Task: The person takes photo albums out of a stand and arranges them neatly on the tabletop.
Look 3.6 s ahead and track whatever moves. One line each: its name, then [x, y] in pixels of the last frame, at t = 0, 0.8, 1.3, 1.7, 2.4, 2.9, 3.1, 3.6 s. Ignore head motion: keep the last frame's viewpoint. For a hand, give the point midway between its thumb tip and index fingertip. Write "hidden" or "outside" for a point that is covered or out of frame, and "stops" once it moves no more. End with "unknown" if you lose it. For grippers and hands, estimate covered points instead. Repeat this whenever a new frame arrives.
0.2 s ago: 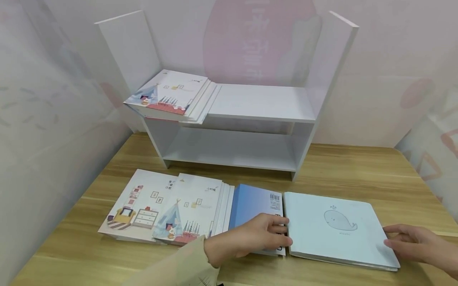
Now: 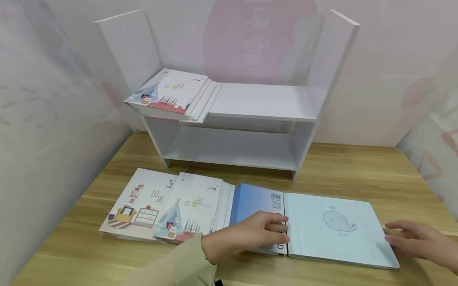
left hand: [283, 228] [239, 199] [201, 180] [165, 165] [123, 135] [121, 112] [125, 106] [129, 103]

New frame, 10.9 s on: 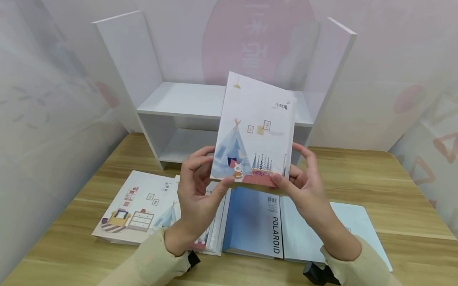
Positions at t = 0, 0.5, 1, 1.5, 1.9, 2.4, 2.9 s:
white photo album with blue tent cover: [255, 131] [269, 141] [284, 152] [303, 163] [313, 170] [333, 176] [356, 177]
left hand: [216, 168] [229, 180] [243, 189] [261, 197] [273, 201] [294, 203] [318, 200]
right hand: [276, 159] [290, 168] [306, 177] [326, 186] [336, 194] [358, 199] [384, 199]

